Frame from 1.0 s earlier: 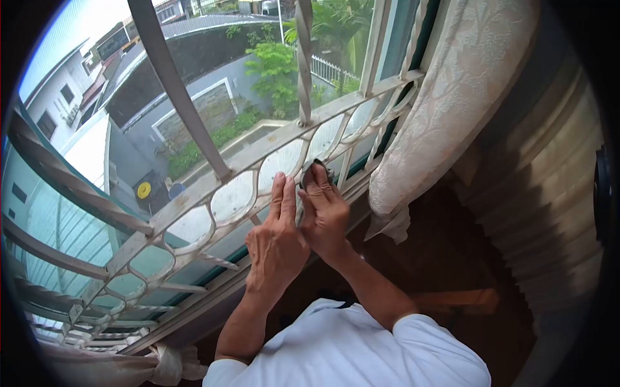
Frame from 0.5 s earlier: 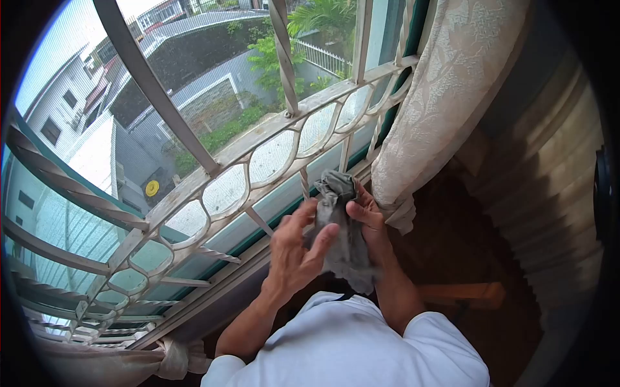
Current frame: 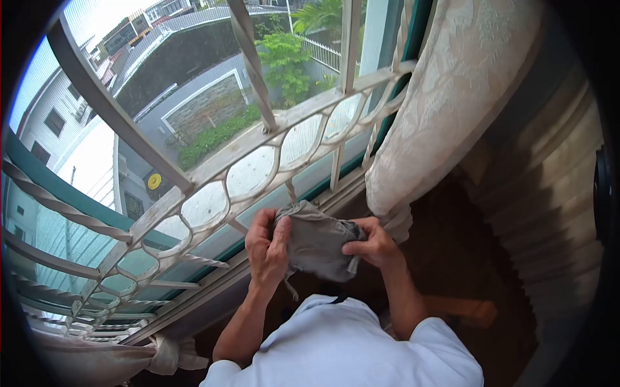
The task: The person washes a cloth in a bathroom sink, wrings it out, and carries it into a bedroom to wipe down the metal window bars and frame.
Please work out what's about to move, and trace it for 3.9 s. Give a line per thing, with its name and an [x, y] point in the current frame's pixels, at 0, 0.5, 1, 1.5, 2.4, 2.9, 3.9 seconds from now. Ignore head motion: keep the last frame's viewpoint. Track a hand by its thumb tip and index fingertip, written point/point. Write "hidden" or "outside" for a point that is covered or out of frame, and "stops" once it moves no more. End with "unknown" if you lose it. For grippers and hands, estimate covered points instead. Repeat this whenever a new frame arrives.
grey cloth: [318, 242] [377, 143] [376, 79] [375, 79] [409, 66] [407, 88] [405, 116]
left hand: [288, 214]/[286, 215] [339, 204]/[327, 186] [324, 190]/[313, 151] [334, 199]/[331, 164] [378, 131]/[368, 86] [366, 136]/[355, 94] [351, 138]/[344, 106]
right hand: [346, 245]/[336, 232] [360, 148]/[366, 134] [379, 97]/[373, 69] [383, 99]/[378, 70] [415, 81]/[411, 55] [409, 102]/[402, 74] [401, 128]/[400, 110]

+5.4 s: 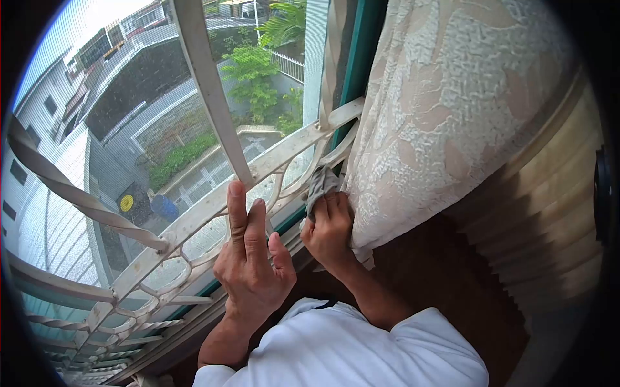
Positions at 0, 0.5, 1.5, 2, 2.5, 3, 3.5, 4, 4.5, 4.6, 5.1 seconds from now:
grey cloth: [322, 187] [332, 201] [318, 192] [294, 181] [317, 251] [291, 268] [277, 304] [255, 313] [273, 315] [282, 312] [318, 327]
left hand: [264, 234]/[253, 198] [258, 242]/[253, 203] [261, 240]/[252, 202] [258, 248]/[253, 206] [270, 274]/[256, 252] [302, 298]/[294, 285] [240, 291]/[248, 289] [245, 305]/[246, 304] [238, 306]/[242, 302] [234, 301]/[236, 299] [276, 314]/[271, 302]
right hand: [316, 211]/[316, 189] [339, 187]/[335, 182] [317, 195]/[317, 180] [300, 208]/[288, 179] [351, 230]/[311, 215] [330, 277]/[286, 249] [306, 294]/[308, 268] [267, 318]/[263, 302] [315, 303]/[314, 308] [339, 289]/[332, 297] [337, 289]/[335, 298]

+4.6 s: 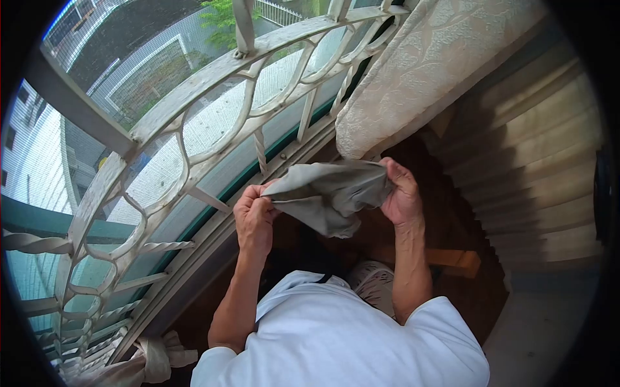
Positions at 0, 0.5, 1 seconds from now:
grey cloth: [329, 193] [367, 211] [332, 221]
left hand: [268, 192]/[269, 190] [313, 207]/[307, 194] [315, 211]/[320, 212]
right hand: [391, 160]/[383, 171] [392, 157]/[388, 170] [358, 221]/[354, 208]

